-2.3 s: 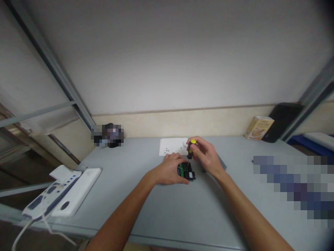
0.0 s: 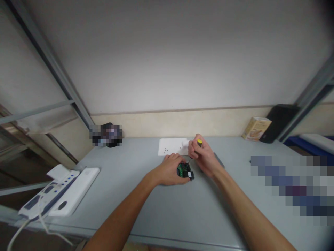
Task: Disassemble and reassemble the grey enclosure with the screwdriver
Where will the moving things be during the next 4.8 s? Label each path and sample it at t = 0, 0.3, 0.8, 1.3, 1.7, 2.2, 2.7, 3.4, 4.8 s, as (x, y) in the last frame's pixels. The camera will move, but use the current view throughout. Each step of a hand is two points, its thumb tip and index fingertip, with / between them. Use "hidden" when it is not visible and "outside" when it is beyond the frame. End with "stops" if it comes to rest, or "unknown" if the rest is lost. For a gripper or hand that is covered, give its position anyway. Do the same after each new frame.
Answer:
right hand: (194, 139)/(195, 144) (196, 138)/(194, 142) (197, 137)/(194, 141) (197, 138)/(195, 141) (199, 136)/(193, 139) (198, 139)/(194, 142) (196, 140)/(195, 142) (195, 140)/(195, 141) (198, 139)/(200, 144)

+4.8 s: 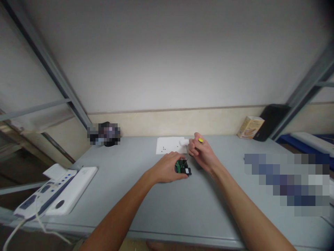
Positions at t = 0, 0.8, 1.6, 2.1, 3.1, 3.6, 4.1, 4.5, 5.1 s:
black and yellow screwdriver: (198, 144) (190, 148) (194, 145) (196, 145) (195, 145) (192, 145) (190, 145) (194, 143) (190, 146)
right hand: (194, 137)/(196, 142) (194, 137)/(193, 140) (200, 132)/(194, 139) (200, 132)/(194, 137) (201, 131)/(191, 138) (199, 132)/(190, 138) (197, 132)/(190, 136) (200, 131)/(191, 136) (196, 135)/(193, 136)

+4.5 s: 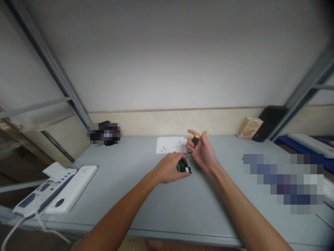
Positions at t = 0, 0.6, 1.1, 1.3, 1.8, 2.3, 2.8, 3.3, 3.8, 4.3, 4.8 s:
left hand: (190, 176)/(186, 163) (190, 175)/(186, 164) (190, 175)/(182, 167) stops
right hand: (201, 131)/(191, 136) (196, 134)/(193, 136) (195, 136)/(194, 137) (198, 133)/(195, 138) (198, 133)/(195, 136) (198, 133)/(194, 137) (197, 133)/(190, 138) (198, 132)/(191, 135) (200, 131)/(194, 137) (199, 132)/(195, 135) (201, 131)/(198, 133)

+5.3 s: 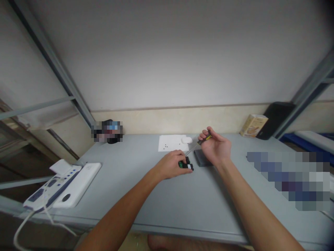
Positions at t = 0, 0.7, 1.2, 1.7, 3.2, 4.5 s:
black and yellow screwdriver: (202, 142) (196, 138) (195, 139) (195, 138) (190, 142) (190, 144)
left hand: (193, 173)/(186, 167) (194, 175)/(188, 169) (194, 175)/(187, 168) (177, 149)/(177, 146) (172, 146)/(171, 148) (176, 153)/(175, 160)
right hand: (210, 131)/(211, 129) (193, 135)/(200, 133) (191, 136)/(198, 134) (197, 133)/(202, 133) (189, 136)/(194, 135) (188, 138)/(193, 136)

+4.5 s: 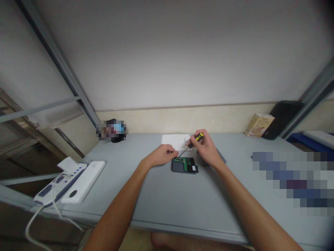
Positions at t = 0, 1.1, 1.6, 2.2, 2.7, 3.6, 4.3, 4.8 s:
black and yellow screwdriver: (193, 143) (188, 143) (180, 141) (187, 140) (186, 141) (187, 142) (181, 142) (181, 143)
left hand: (179, 153)/(177, 159) (179, 156)/(177, 161) (177, 156)/(177, 161) (178, 156)/(178, 159) (176, 156)/(178, 160) (176, 156)/(178, 159) (178, 156)/(177, 160) (173, 177)/(178, 157)
right hand: (191, 137)/(196, 136) (184, 141)/(187, 139) (174, 139)/(178, 138) (185, 131)/(185, 135) (183, 133)/(185, 136) (183, 134)/(186, 136) (184, 131)/(179, 134) (181, 133)/(178, 135)

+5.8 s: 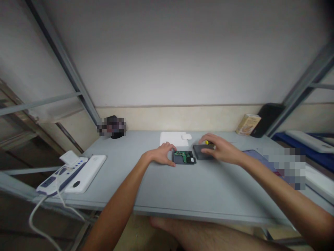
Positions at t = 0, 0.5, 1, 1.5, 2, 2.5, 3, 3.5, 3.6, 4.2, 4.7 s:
black and yellow screwdriver: (208, 143) (213, 155) (201, 160) (212, 147) (201, 135) (185, 142) (184, 142) (184, 143) (184, 143) (186, 142) (188, 143)
grey enclosure base with green circuit board: (184, 158) (187, 156) (189, 162) (193, 162) (186, 156) stops
grey enclosure cover: (204, 151) (202, 155) (192, 156) (194, 156) (186, 149) stops
left hand: (174, 168)/(176, 153) (181, 166)/(181, 152) (185, 169)/(185, 152) (190, 163)/(187, 154) (170, 136)/(173, 146) (165, 143)/(167, 142) (165, 142)/(167, 142) (166, 141)/(167, 142) (166, 141)/(167, 142) (167, 141)/(169, 140) (170, 142)/(171, 142)
right hand: (201, 149)/(199, 144) (210, 159)/(202, 153) (196, 165)/(191, 161) (203, 145)/(200, 143) (210, 127)/(202, 131) (188, 136)/(186, 138) (189, 137)/(185, 139) (188, 139)/(185, 139) (188, 139)/(185, 139) (191, 139)/(187, 139) (194, 139)/(189, 139)

